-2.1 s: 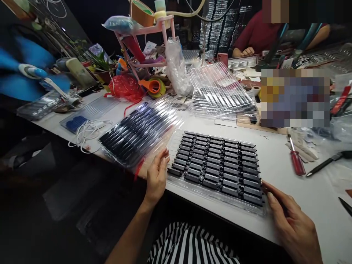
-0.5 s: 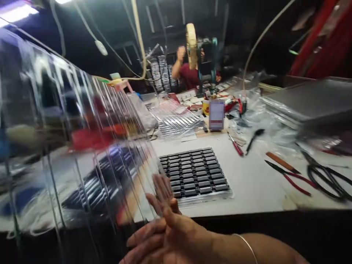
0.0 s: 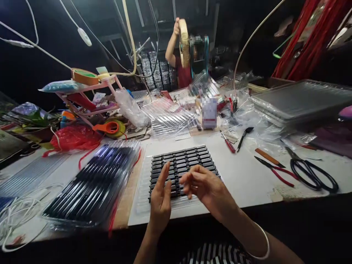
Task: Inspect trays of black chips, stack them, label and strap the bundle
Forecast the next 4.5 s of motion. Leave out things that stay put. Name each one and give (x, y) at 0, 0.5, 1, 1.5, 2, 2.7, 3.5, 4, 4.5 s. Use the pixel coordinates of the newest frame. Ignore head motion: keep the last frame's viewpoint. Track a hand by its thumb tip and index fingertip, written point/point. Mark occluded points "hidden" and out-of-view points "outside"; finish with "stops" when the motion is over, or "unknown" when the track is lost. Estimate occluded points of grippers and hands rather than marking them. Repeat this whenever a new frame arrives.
clear ribbed plastic tray lid: (164, 114) (189, 104) (177, 114) (180, 165) (182, 176) (179, 174) stops
left hand: (172, 185)/(165, 167) (131, 195)/(130, 187) (130, 196)/(129, 190) (123, 194)/(131, 188) (140, 186)/(140, 177) (164, 172)/(157, 161) (183, 172)/(178, 156) (147, 174)/(146, 169) (149, 175)/(146, 166)
right hand: (196, 173)/(192, 179) (221, 139)/(211, 136) (207, 118)/(202, 120) (219, 142)/(217, 136) (208, 158)/(214, 144) (206, 168)/(197, 158) (194, 170)/(191, 155) (211, 175)/(206, 165) (210, 178)/(203, 165)

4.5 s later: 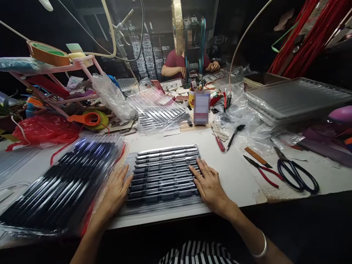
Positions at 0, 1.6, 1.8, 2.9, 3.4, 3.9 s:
tray of black chips: (163, 177) (241, 223) outside (340, 256) (341, 257) outside
clear ribbed plastic tray lid: (163, 175) (237, 219) outside (341, 251) (341, 252) (339, 259)
left hand: (131, 176)/(129, 164) (220, 198)/(208, 185) outside/(287, 247) (311, 252)/outside (309, 254)/outside (294, 233)/(286, 238)
right hand: (196, 179)/(190, 165) (287, 238)/(274, 222) outside outside outside outside

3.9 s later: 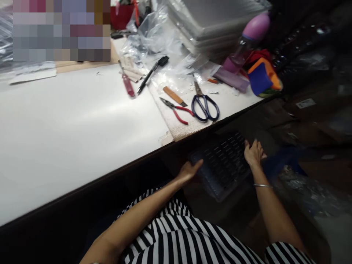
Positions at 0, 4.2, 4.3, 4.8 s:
clear ribbed plastic tray lid: hidden outside (11, 190) (37, 171)
right hand: (246, 143)/(257, 141) outside/(48, 155) (49, 154)/(83, 138) (82, 158)/(69, 134)

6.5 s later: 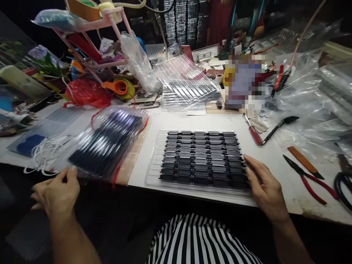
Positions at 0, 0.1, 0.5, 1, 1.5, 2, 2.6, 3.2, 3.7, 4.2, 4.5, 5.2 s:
tray of black chips: (199, 159) (199, 160) (195, 160) (196, 163) (192, 189) (192, 181) (188, 173) (190, 171) (190, 171) (187, 169) (186, 168) (183, 166)
clear ribbed plastic tray lid: (102, 143) (95, 146) (100, 143) stops
left hand: (78, 166)/(67, 163) (83, 164)/(68, 161) (164, 161)/(159, 145) (148, 163)/(147, 155) (133, 190)/(135, 180) (130, 155)/(143, 148) (137, 156)/(142, 143) (142, 156)/(144, 144) (140, 157)/(143, 144) (137, 156)/(144, 143) (133, 155)/(145, 144) (137, 156)/(141, 144)
right hand: (247, 170)/(243, 156) (247, 171)/(243, 156) (222, 155)/(225, 135) (247, 182)/(249, 164) (264, 218)/(262, 198) (251, 172)/(236, 171) (241, 158)/(221, 156) (239, 160)/(228, 154) (241, 169)/(237, 162) (234, 159)/(221, 152) (237, 159)/(226, 150) (238, 160)/(227, 152)

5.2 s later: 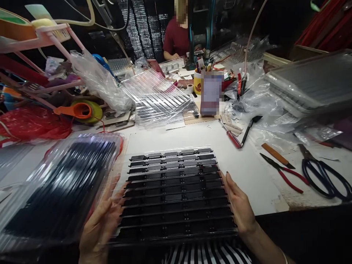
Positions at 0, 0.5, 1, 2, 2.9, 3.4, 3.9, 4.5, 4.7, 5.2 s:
tray of black chips: (172, 194) (175, 197) (175, 196) (172, 184) (173, 185) (173, 185) (172, 185) (173, 186) (171, 180) (173, 176)
left hand: (113, 198)/(117, 179) (117, 200)/(117, 178) (116, 199)/(118, 177) (103, 197)/(119, 178) (115, 204)/(116, 178) (116, 202)/(118, 177) (115, 203)/(117, 178) (117, 204)/(116, 177) (113, 193)/(116, 170) (113, 186)/(115, 167)
right hand: (226, 173)/(213, 165) (220, 178)/(214, 172) (222, 175)/(209, 171) (218, 174)/(204, 171) (220, 176)/(210, 166) (224, 175)/(216, 163) (220, 176)/(212, 166) (217, 175)/(204, 172) (223, 172)/(211, 169) (219, 176)/(214, 169)

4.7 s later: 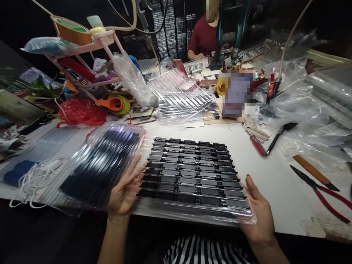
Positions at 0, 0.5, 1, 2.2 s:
right hand: (244, 176)/(230, 172) (237, 180)/(232, 172) (237, 181)/(231, 171) (250, 192)/(229, 183)

